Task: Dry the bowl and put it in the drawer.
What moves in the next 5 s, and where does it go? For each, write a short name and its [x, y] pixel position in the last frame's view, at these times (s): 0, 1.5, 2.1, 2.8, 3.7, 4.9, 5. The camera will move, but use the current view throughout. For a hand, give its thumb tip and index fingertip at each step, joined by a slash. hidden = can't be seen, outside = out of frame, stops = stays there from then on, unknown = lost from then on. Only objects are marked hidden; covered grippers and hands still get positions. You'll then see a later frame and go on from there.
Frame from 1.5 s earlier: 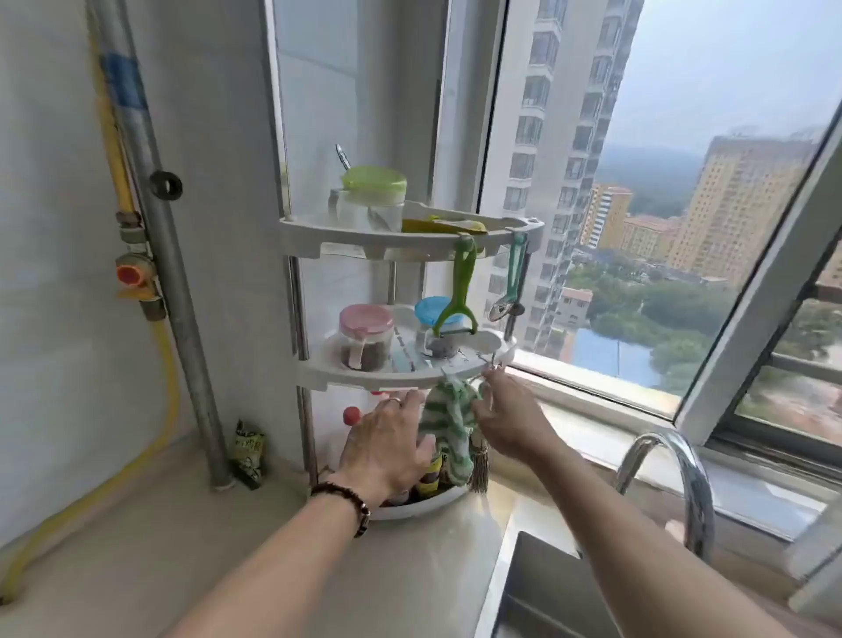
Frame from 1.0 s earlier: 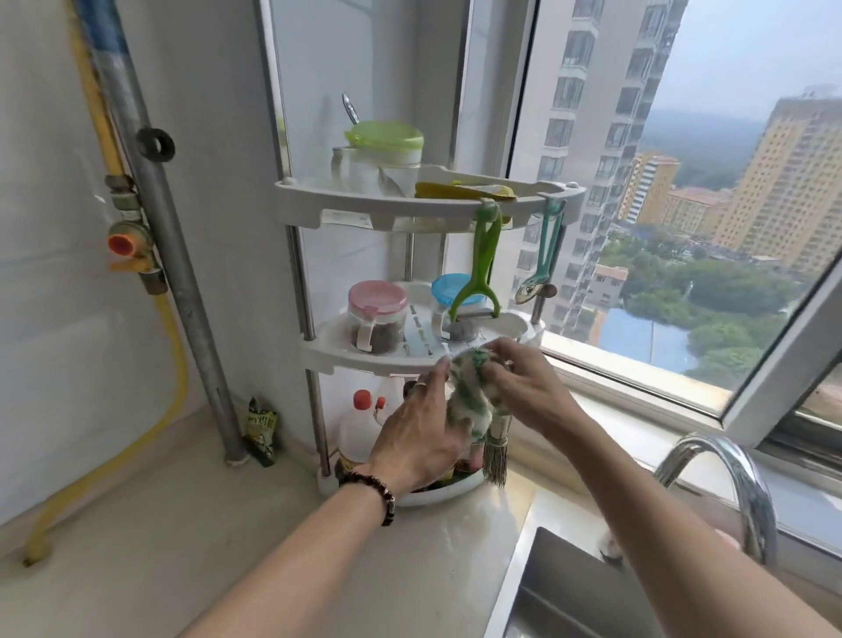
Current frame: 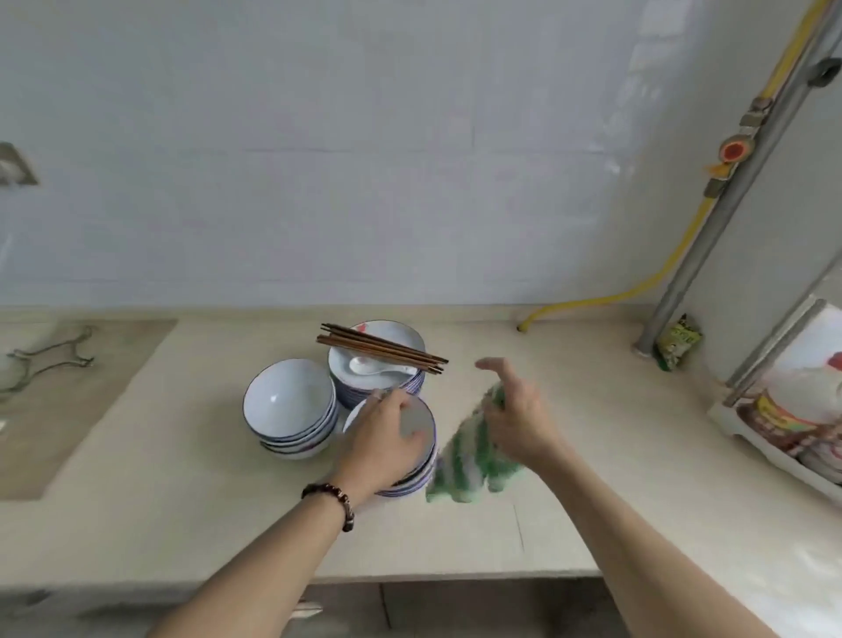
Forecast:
green and white striped cloth: [474, 454] [672, 527] outside outside outside outside outside
blue-rimmed white bowl with blue flowers: [392, 431] [660, 430] outside outside outside outside outside
left hand: [425, 427]/[413, 402] [614, 397]/[596, 382] outside outside outside outside outside
right hand: [495, 403]/[473, 376] [692, 465]/[726, 494] outside outside outside outside outside

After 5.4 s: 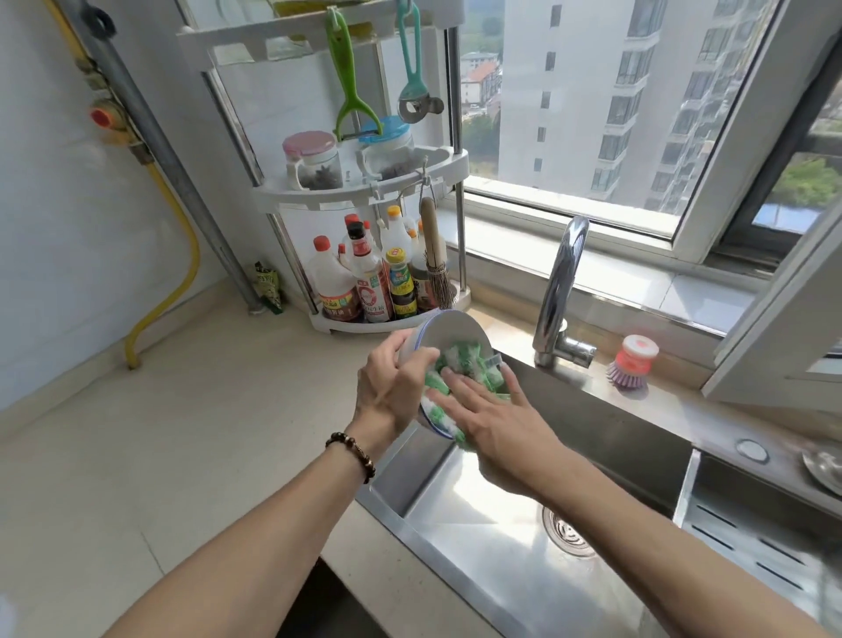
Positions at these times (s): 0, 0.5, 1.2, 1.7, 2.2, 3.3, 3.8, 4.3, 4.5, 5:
green and white striped cloth: [467, 379] [449, 379] [438, 379] [439, 383] [429, 405] [429, 392] [419, 378] [410, 408] [437, 396] [514, 404]
blue-rimmed white bowl with blue flowers: [447, 368] [441, 363] [430, 378] [430, 380] [430, 376] [424, 391] [418, 423] [433, 416] [426, 392] [449, 393]
left hand: [430, 344]/[439, 341] [415, 337]/[412, 361] [411, 341]/[419, 351] [405, 362]/[416, 354] [401, 358]/[399, 370] [399, 376]/[404, 375] [406, 378]/[418, 396] [418, 350]/[440, 395] [408, 333]/[425, 373] [451, 394]/[429, 332]
right hand: [472, 428]/[426, 376] [451, 436]/[399, 391] [450, 430]/[429, 416] [456, 444]/[402, 398] [401, 489]/[380, 414] [403, 479]/[409, 421] [424, 440]/[427, 400] [406, 440]/[393, 435] [416, 440]/[416, 443] [478, 453]/[460, 444]

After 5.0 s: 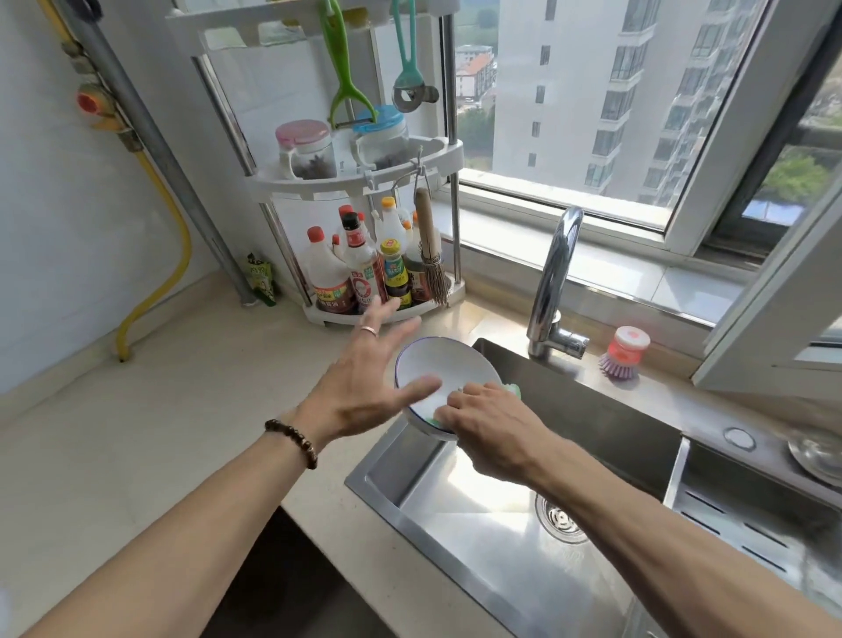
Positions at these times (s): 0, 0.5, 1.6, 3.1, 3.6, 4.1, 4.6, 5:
green and white striped cloth: [508, 393] [470, 370] [443, 375] [447, 416] [482, 409] [428, 353] [467, 405] [449, 429]
blue-rimmed white bowl with blue flowers: [443, 383] [429, 405] [419, 370] [424, 366] [440, 380] [420, 380] [429, 376] [414, 381]
left hand: [446, 381]/[424, 321] [420, 442]/[417, 425] [441, 385]/[438, 376] [446, 388]/[435, 373] [448, 414]/[446, 372] [441, 405]/[438, 386] [453, 402]/[444, 373] [444, 410]/[437, 386]
right hand: [472, 442]/[454, 433] [464, 405]/[472, 340] [433, 325]/[415, 325] [431, 330]/[419, 308] [459, 325]/[439, 350] [418, 340]/[407, 336] [450, 313]/[427, 334] [423, 331]/[405, 327]

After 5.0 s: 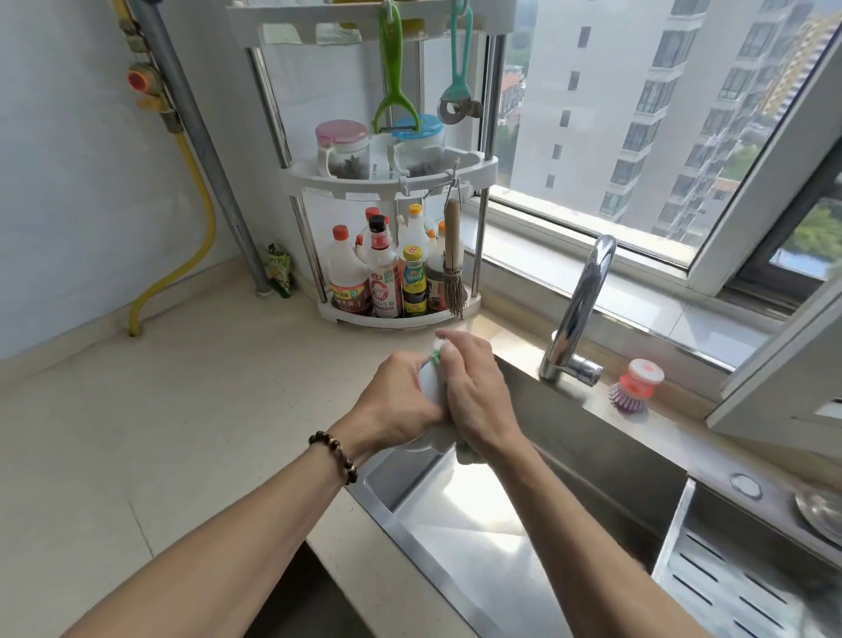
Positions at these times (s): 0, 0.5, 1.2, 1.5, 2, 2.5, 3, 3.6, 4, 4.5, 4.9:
green and white striped cloth: [463, 445] [500, 414] [474, 421] [473, 428] [500, 420] [464, 437] [445, 444] [485, 407] [464, 418] [399, 364] [344, 462]
blue-rimmed white bowl with blue flowers: [433, 392] [443, 394] [444, 379] [447, 382] [451, 393] [431, 391] [422, 392] [432, 403] [428, 381] [395, 388] [282, 441]
left hand: [460, 424]/[455, 400] [464, 425]/[464, 377] [464, 416]/[457, 384] [466, 421]/[457, 392] [458, 430]/[458, 393] [450, 417]/[441, 396] [445, 414]/[433, 404] [462, 422]/[451, 394] [459, 408]/[447, 379] [420, 420]/[413, 401] [309, 466]/[301, 434]
right hand: [447, 343]/[427, 337] [476, 328]/[473, 358] [470, 324]/[443, 334] [464, 326]/[442, 329] [477, 336]/[462, 362] [451, 340]/[426, 344] [439, 348]/[430, 330] [449, 328]/[463, 353] [459, 328]/[432, 329] [407, 349]/[383, 326] [321, 372]/[292, 386]

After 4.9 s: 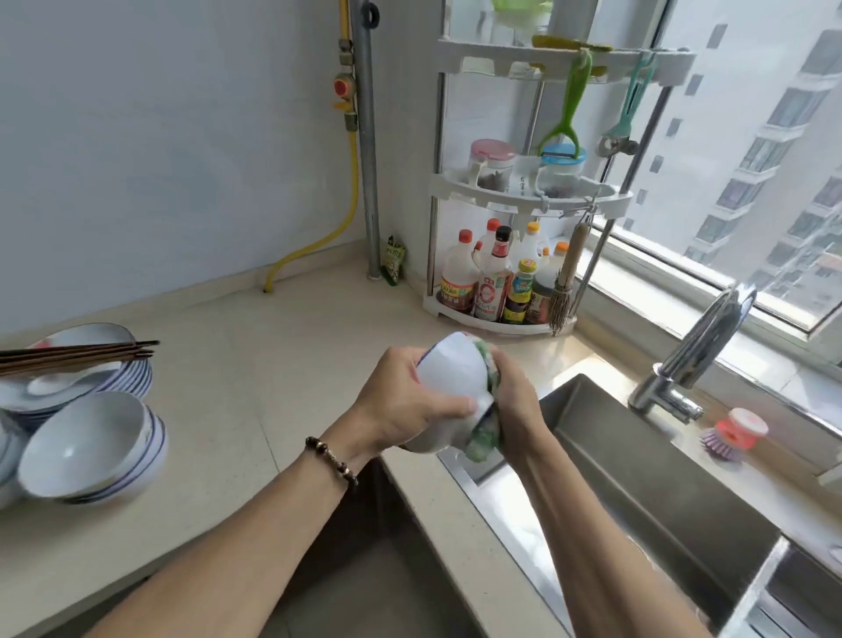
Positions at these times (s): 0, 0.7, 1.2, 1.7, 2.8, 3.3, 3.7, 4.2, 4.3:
green and white striped cloth: [484, 421] [161, 619] outside outside outside outside outside outside outside
blue-rimmed white bowl with blue flowers: [450, 388] outside outside outside outside outside outside outside outside
left hand: [476, 411]/[460, 388] [142, 547]/[118, 546] outside outside outside outside outside outside outside
right hand: [478, 343]/[450, 350] [140, 478]/[141, 461] outside outside outside outside outside outside outside

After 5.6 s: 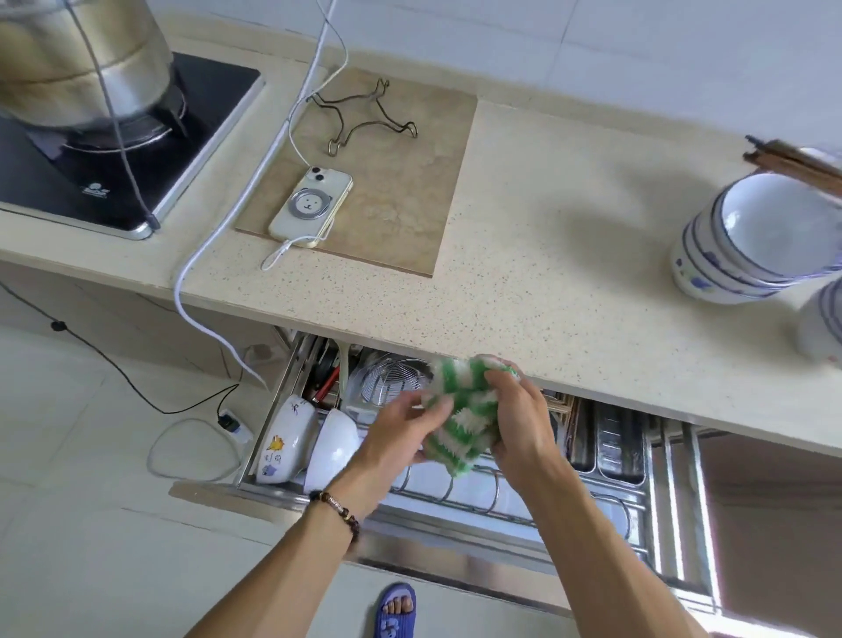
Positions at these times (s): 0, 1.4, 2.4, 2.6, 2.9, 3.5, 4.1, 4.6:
green and white striped cloth: [463, 410] outside outside outside outside outside outside outside
left hand: [454, 403]/[445, 404] outside outside outside outside outside outside outside
right hand: [486, 379]/[470, 379] outside outside outside outside outside outside outside

